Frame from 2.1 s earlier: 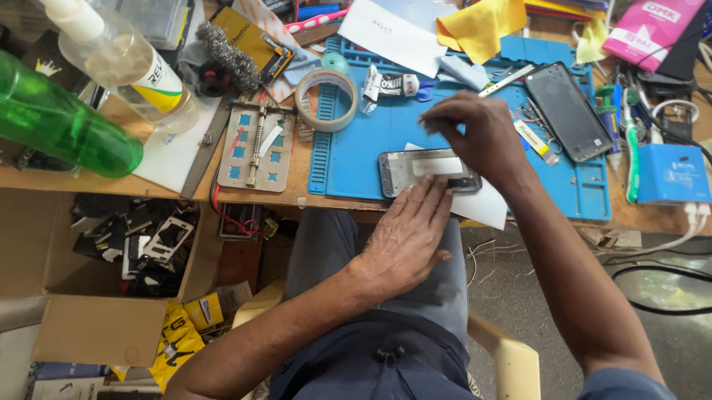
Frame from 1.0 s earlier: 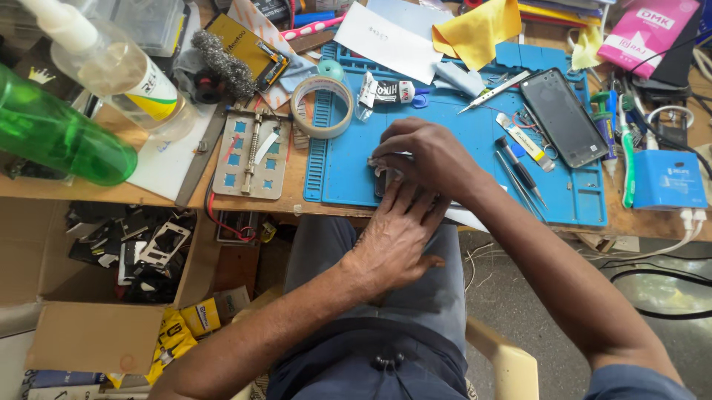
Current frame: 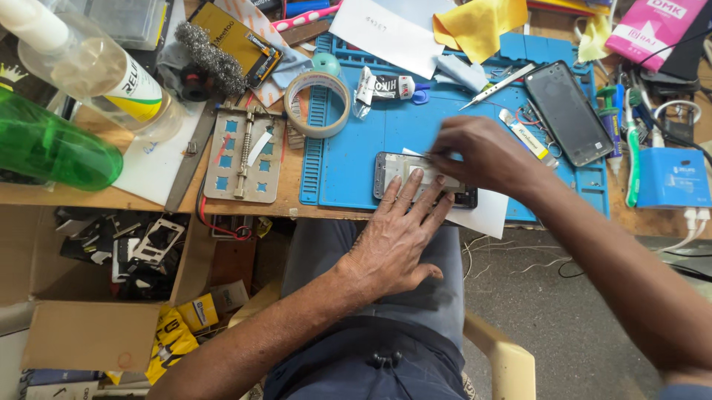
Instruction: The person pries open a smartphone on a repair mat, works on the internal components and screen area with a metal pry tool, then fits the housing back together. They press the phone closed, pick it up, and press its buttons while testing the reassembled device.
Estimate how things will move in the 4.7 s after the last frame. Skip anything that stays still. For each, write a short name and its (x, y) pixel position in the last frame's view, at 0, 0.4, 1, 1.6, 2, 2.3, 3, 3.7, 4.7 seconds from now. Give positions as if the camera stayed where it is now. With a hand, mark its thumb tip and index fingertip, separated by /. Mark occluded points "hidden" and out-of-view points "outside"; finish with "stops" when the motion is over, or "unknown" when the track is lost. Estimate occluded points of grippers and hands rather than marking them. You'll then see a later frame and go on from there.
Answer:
opened smartphone frame with white label: (426, 181) (430, 185) (427, 185) (428, 186) (424, 185) (421, 182) (428, 182) (406, 156) (170, 165)
small crumpled cleaning wipe: (428, 157) (451, 160) (430, 162) (427, 165) (469, 174) (431, 172) (550, 137) (530, 239) (485, 241)
left hand: (439, 277)/(446, 193) (442, 282)/(451, 199) (439, 282)/(448, 199) (442, 279)/(450, 200) (440, 277)/(447, 197) (436, 268)/(443, 192) (401, 217)/(417, 162) (365, 169)/(362, 151) (221, 236)/(195, 198)
right hand: (428, 160)/(434, 159) (459, 168)/(454, 162) (419, 167)/(421, 162) (413, 163)/(419, 161) (473, 169)/(479, 167) (428, 159)/(431, 155) (555, 141)/(555, 131) (529, 240)/(536, 232) (478, 259)/(478, 239)

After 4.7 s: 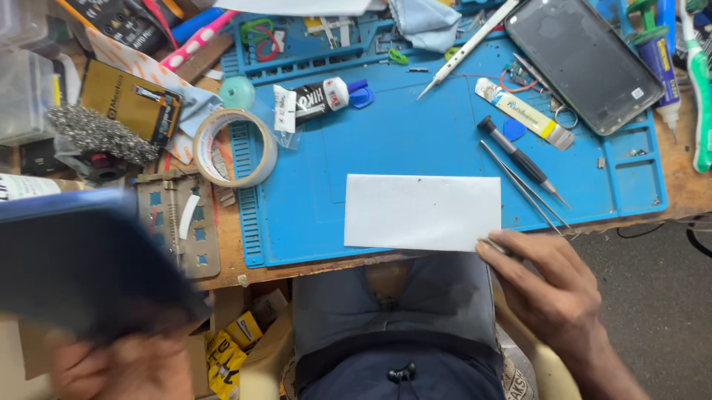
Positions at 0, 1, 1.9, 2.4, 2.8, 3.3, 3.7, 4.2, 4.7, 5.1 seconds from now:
opened smartphone frame with white label: (83, 267) (392, 181) (397, 182) (383, 188) (383, 188) (383, 188) (383, 188) (391, 180) (394, 195) (395, 195)
small crumpled cleaning wipe: (489, 243) (455, 184) (420, 108) stops
long metal tweezers: (526, 188) (526, 188) (517, 175) (519, 256) (604, 291) (567, 248) (550, 284) (567, 246) (510, 227) (506, 224)
left hand: (169, 319)/(138, 280) (387, 218)/(390, 178) (391, 215)/(388, 168) (455, 300)/(470, 270) (439, 279)/(416, 267) (468, 262)/(468, 236) (447, 290)/(429, 283) (383, 218)/(391, 165) (391, 240)/(387, 190) (392, 244)/(387, 190)
right hand: (489, 260)/(482, 241) (466, 185)/(464, 170) (543, 179)/(545, 146) (507, 257)/(512, 235) (519, 269)/(524, 261) (506, 242)/(508, 228) (494, 275)/(499, 263) (516, 214)/(526, 193) (474, 196)/(472, 182) (468, 194)/(468, 180)

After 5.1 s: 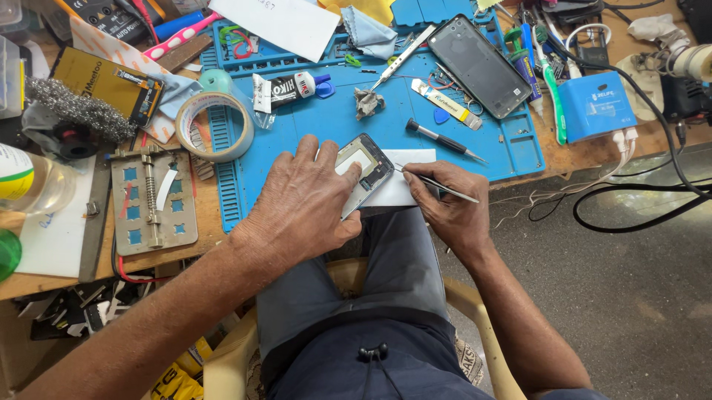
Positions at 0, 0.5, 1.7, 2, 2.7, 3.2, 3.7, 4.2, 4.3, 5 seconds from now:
opened smartphone frame with white label: (352, 176) (353, 178) (353, 173) (349, 170) (348, 169) (347, 168) (346, 168) (333, 170) stops
long metal tweezers: (437, 184) (435, 187) (436, 177) (420, 174) (421, 170) (408, 157) (406, 148) (405, 147) (405, 148) (374, 169)
left hand: (351, 218)/(344, 174) (356, 219)/(340, 184) (352, 211)/(340, 177) (347, 209)/(341, 169) (345, 212)/(343, 170) (346, 215)/(347, 169) (343, 213)/(349, 163) (326, 214)/(281, 156) (326, 214)/(284, 161) (326, 212)/(292, 166)
right hand: (409, 176)/(408, 165) (407, 172)/(407, 162) (406, 169)/(406, 155) (400, 166)/(396, 150) (397, 154)/(390, 142) (389, 146)/(383, 132) (385, 137)/(380, 124) (384, 141)/(377, 126) (383, 141)/(376, 126) (351, 160)/(343, 141)

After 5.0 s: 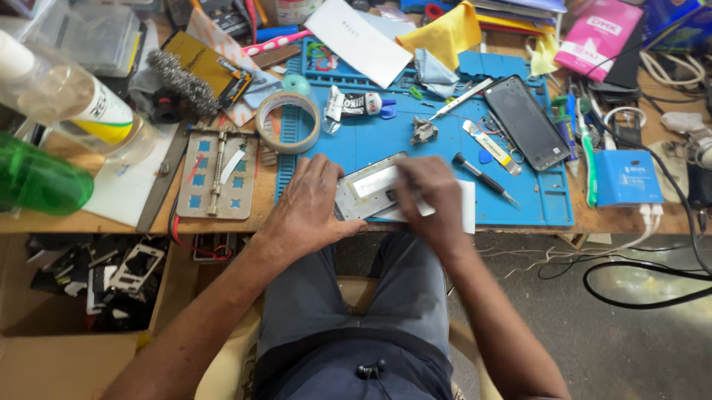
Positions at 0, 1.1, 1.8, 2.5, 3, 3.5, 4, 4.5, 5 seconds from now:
long metal tweezers: (415, 193) (389, 201) (372, 206) (374, 203) (382, 204) (380, 209) (377, 214) (380, 214) (372, 223)
left hand: (359, 224)/(339, 176) (361, 229)/(303, 152) (359, 230)/(305, 144) (359, 230)/(310, 145) (362, 234)/(313, 149) (363, 235)/(313, 150) (354, 231)/(315, 150) (360, 228)/(314, 150) (357, 224)/(320, 152)
right hand: (395, 181)/(392, 162) (355, 200)/(350, 184) (349, 205)/(338, 192) (349, 201)/(341, 191) (356, 200)/(343, 188) (349, 203)/(338, 192) (344, 204)/(335, 193) (356, 201)/(350, 186) (353, 208)/(344, 192)

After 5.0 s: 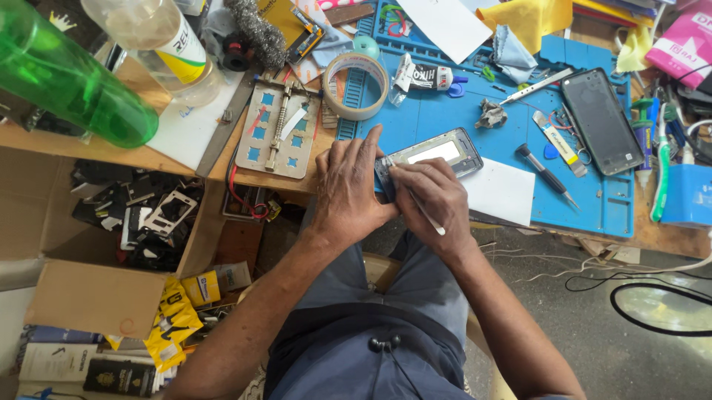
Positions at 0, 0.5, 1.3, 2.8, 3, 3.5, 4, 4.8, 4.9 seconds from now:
long metal tweezers: (419, 203) (465, 194) (466, 184) (470, 188) (446, 201) (443, 201) (441, 198) (472, 188) (449, 191)
left hand: (401, 202)/(378, 123) (417, 216)/(378, 129) (412, 216)/(382, 136) (410, 215)/(386, 138) (411, 216)/(386, 138) (413, 217)/(388, 139) (412, 217)/(389, 139) (414, 215)/(392, 138) (413, 211)/(389, 134)
right hand: (402, 186)/(397, 167) (435, 180)/(429, 163) (433, 185)/(425, 163) (429, 180)/(424, 161) (424, 186)/(420, 168) (420, 186)/(416, 167) (418, 185)/(414, 168) (429, 176)/(425, 158) (428, 173)/(424, 157)

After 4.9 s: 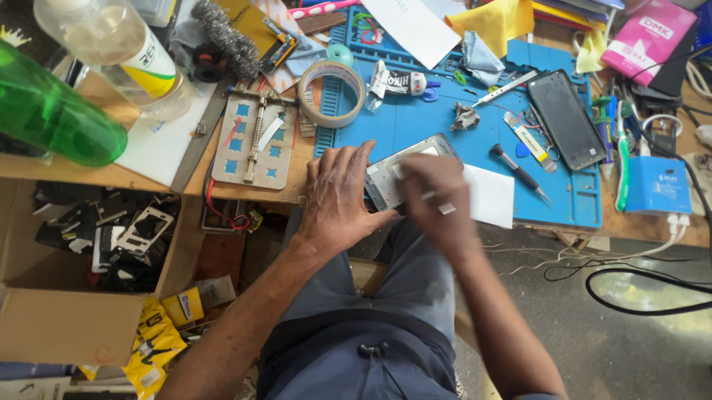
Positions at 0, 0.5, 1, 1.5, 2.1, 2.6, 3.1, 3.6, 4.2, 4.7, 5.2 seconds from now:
long metal tweezers: (428, 192) (458, 180) (420, 194) (431, 185) (426, 181) (442, 167) (445, 138) (468, 131) (408, 186) (407, 188) (515, 153)
left hand: (395, 214)/(366, 140) (391, 219)/(370, 143) (392, 217)/(373, 148) (395, 222)/(360, 143) (397, 221)/(363, 145) (396, 219)/(365, 144) (399, 219)/(368, 145) (396, 220)/(371, 145) (395, 213)/(340, 119) (393, 212)/(342, 113) (383, 205)/(351, 119)
right hand: (407, 176)/(402, 160) (416, 170)/(413, 153) (406, 173)/(408, 158) (404, 178)/(404, 161) (401, 175)/(400, 161) (407, 168)/(407, 153) (407, 153)/(405, 141) (430, 141)/(425, 131) (390, 180)/(387, 168) (377, 184)/(375, 172) (486, 166)/(493, 132)

